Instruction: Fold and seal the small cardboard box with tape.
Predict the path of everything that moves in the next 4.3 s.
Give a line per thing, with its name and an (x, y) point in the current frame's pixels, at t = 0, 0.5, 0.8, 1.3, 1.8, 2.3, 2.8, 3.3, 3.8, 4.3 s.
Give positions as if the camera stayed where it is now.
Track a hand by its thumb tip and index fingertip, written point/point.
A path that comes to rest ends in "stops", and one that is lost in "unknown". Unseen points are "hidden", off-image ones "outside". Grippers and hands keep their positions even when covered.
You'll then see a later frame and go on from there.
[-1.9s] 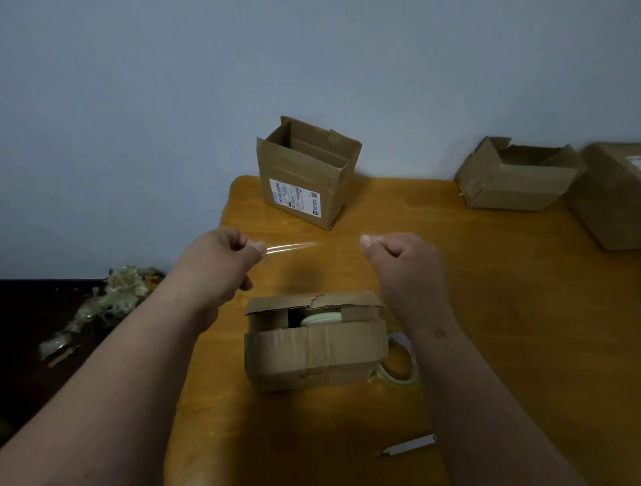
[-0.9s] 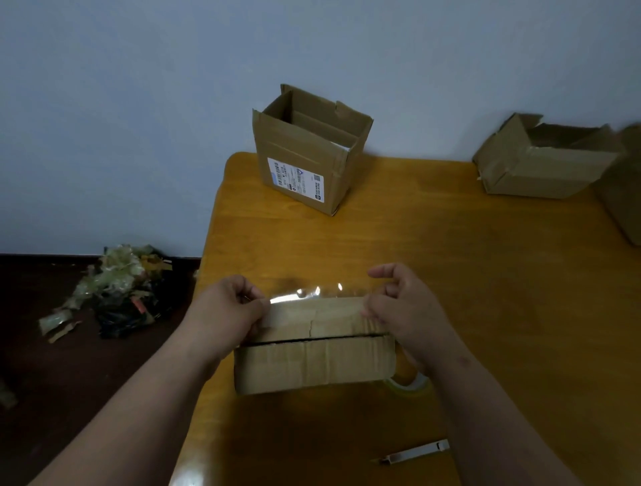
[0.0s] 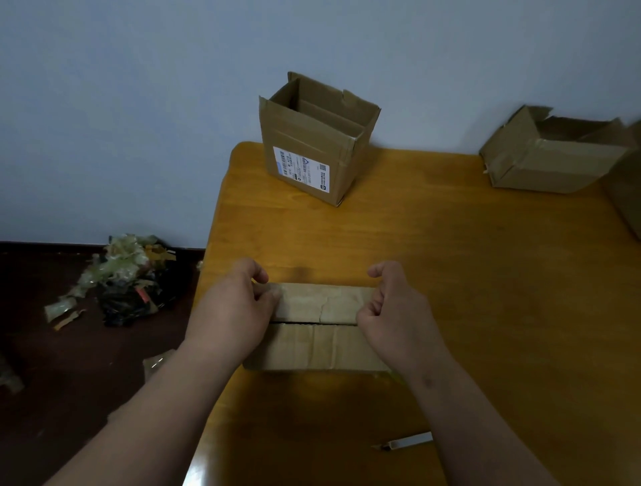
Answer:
small cardboard box: (317, 328) (321, 326) (322, 324) (322, 321) (329, 322) (337, 326) (340, 330) (346, 338) (341, 338) (337, 344)
strip of clear tape: (320, 304) (325, 305) (326, 304) (325, 305) (332, 305) (347, 310) (354, 315) (356, 323) stops
left hand: (278, 284)/(266, 275) (282, 282)/(271, 275) (283, 281)/(270, 274) (286, 281)/(270, 271) (270, 301)/(288, 299) (340, 350)/(334, 285) (345, 362)/(333, 310) (352, 362)/(357, 288) (357, 369)/(342, 279) (341, 361)/(343, 290)
right hand: (363, 302)/(363, 265) (364, 302)/(366, 269) (365, 300)/(367, 267) (365, 293)/(367, 262) (371, 297)/(369, 260) (373, 297)/(372, 263) (373, 297)/(373, 266) (356, 287)/(387, 262) (346, 302)/(362, 276) (347, 306)/(365, 272)

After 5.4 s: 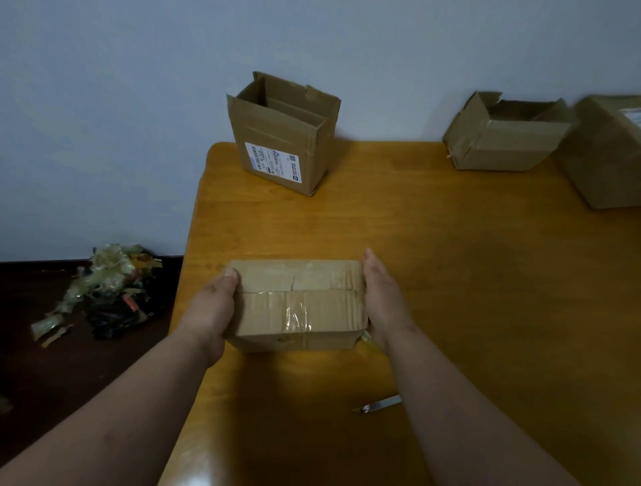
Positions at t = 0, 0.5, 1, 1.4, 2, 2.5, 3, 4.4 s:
small cardboard box: (297, 304) (232, 365) stops
yellowish roll of packing tape: (367, 339) (392, 318) (453, 299) (482, 293) (408, 305) (393, 308) (391, 316) (359, 277)
strip of clear tape: (298, 309) (247, 309) stops
left hand: (236, 265)/(240, 273) (235, 257)/(214, 238) (329, 273)/(321, 238) (399, 297)/(394, 226) (308, 237)/(297, 188) (351, 310)/(359, 256) (349, 292)/(347, 291) (154, 215)/(155, 230)
right hand: (366, 256)/(362, 246) (382, 360)/(367, 328) (430, 310)/(429, 297) (432, 304)/(418, 283) (381, 325)/(368, 307) (358, 314)/(354, 309) (359, 318)/(354, 308) (350, 251)/(377, 268)

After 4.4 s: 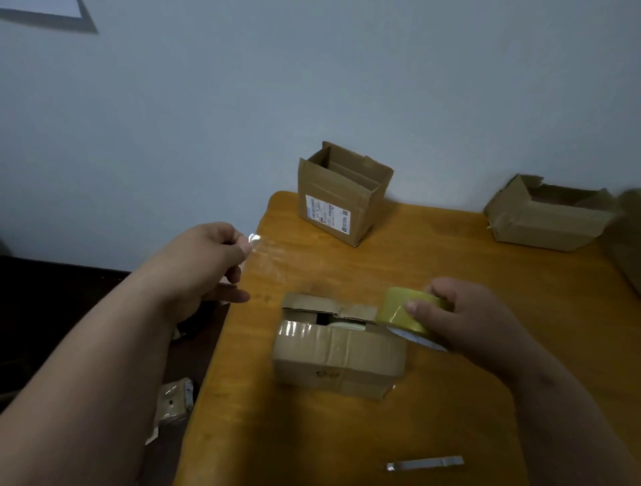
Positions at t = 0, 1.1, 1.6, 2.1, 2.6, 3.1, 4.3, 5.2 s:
small cardboard box: (339, 348) (339, 348) (339, 348) (339, 348) (296, 325) (313, 324) (324, 335) (340, 331)
yellowish roll of packing tape: (417, 319) (302, 256) (304, 259) (311, 269) (329, 286) (382, 310) (316, 288) (413, 325)
left hand: (248, 248)/(248, 260) (274, 328)/(275, 328) (284, 328)/(280, 330) (279, 354)/(271, 317) (315, 359)/(314, 303) (313, 356)/(311, 305) (311, 351)/(303, 329) (311, 354)/(302, 324)
right hand: (399, 300)/(421, 319) (283, 236)/(287, 220) (277, 237)/(292, 223) (296, 247)/(302, 245) (309, 267)/(314, 258) (364, 303)/(366, 293) (283, 262)/(296, 253) (384, 306)/(393, 301)

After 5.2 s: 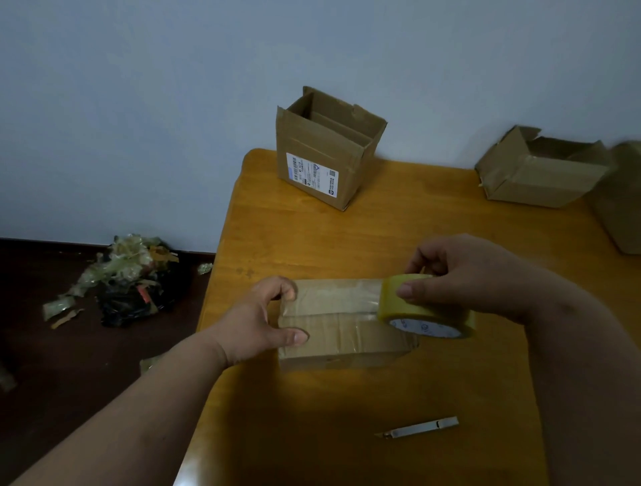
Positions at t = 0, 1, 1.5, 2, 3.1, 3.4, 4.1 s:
small cardboard box: (347, 323) (354, 322) (355, 319) (367, 315) (364, 316) (371, 316) (346, 318)
yellowish roll of packing tape: (426, 307) (426, 313) (429, 309) (463, 311) (468, 323) (439, 329) (427, 333)
left hand: (307, 340)/(294, 305) (364, 346)/(334, 277) (369, 356)/(334, 262) (363, 317)/(338, 261) (368, 328)/(328, 261) (383, 327)/(360, 279) (424, 364)/(413, 292)
right hand: (392, 287)/(401, 280) (391, 290)/(399, 286) (459, 309)/(432, 312) (436, 295)/(468, 303) (436, 292)/(462, 302) (415, 303)/(440, 322) (411, 307)/(430, 325)

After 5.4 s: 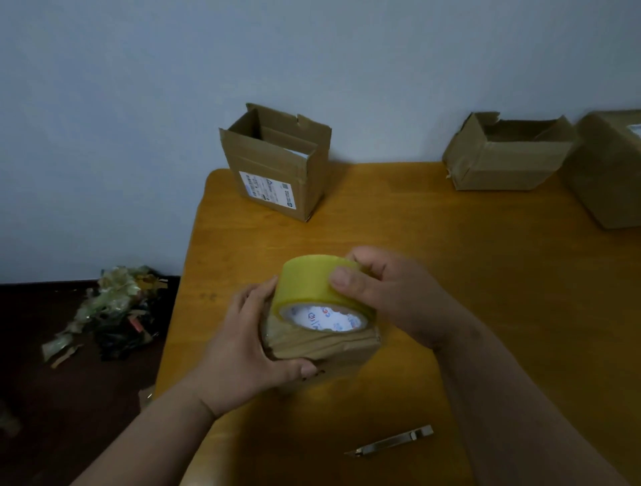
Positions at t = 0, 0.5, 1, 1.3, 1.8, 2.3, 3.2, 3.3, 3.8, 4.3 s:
small cardboard box: (320, 343) (315, 330) (322, 328) (311, 327) (324, 358) (321, 359) (332, 336) (334, 335) (333, 328) (307, 326)
yellowish roll of packing tape: (324, 295) (428, 306) (392, 325) (390, 319) (288, 330) (319, 323) (425, 308) (424, 312) (416, 324) (406, 332)
left hand: (315, 376)/(284, 276) (308, 380)/(280, 280) (337, 372)/(317, 255) (321, 360)/(293, 250) (306, 389)/(253, 281) (297, 383)/(272, 308) (303, 383)/(279, 300) (304, 382)/(272, 297) (346, 394)/(324, 320) (375, 363)/(392, 290)
right hand: (326, 273)/(343, 294) (406, 264)/(442, 290) (373, 294)/(394, 312) (420, 293)/(399, 285) (277, 303)/(304, 311) (306, 316)/(327, 308) (403, 284)/(424, 294) (400, 289)/(413, 293) (391, 305)/(407, 311) (395, 309)/(397, 307)

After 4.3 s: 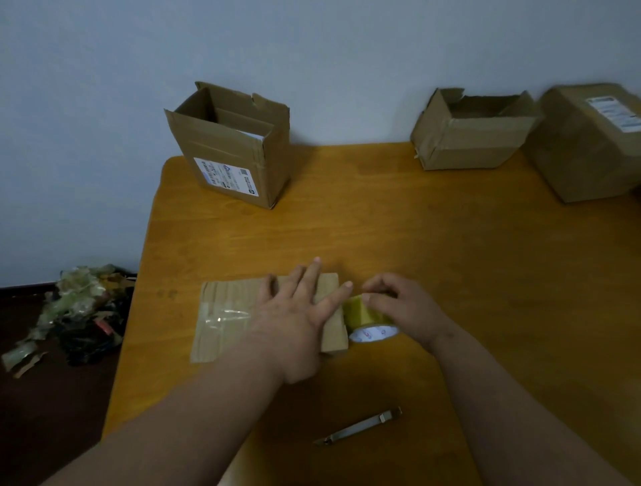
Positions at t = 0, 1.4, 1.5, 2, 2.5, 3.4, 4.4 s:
small cardboard box: (265, 319) (272, 320) (273, 319) (270, 318) (271, 313) (275, 365) (279, 354)
yellowish roll of packing tape: (371, 318) (325, 288) (376, 292) (366, 303) (337, 320) (218, 345) (315, 313)
left hand: (339, 351)/(354, 275) (239, 390)/(214, 269) (239, 390)/(215, 270) (240, 394)/(213, 270) (279, 369)/(247, 242) (230, 389)/(207, 310) (284, 312)/(300, 300)
right hand: (359, 295)/(362, 292) (291, 274)/(333, 260) (333, 278)/(365, 269) (339, 279)/(368, 288) (316, 300)/(321, 293) (189, 343)/(232, 343) (296, 286)/(307, 290)

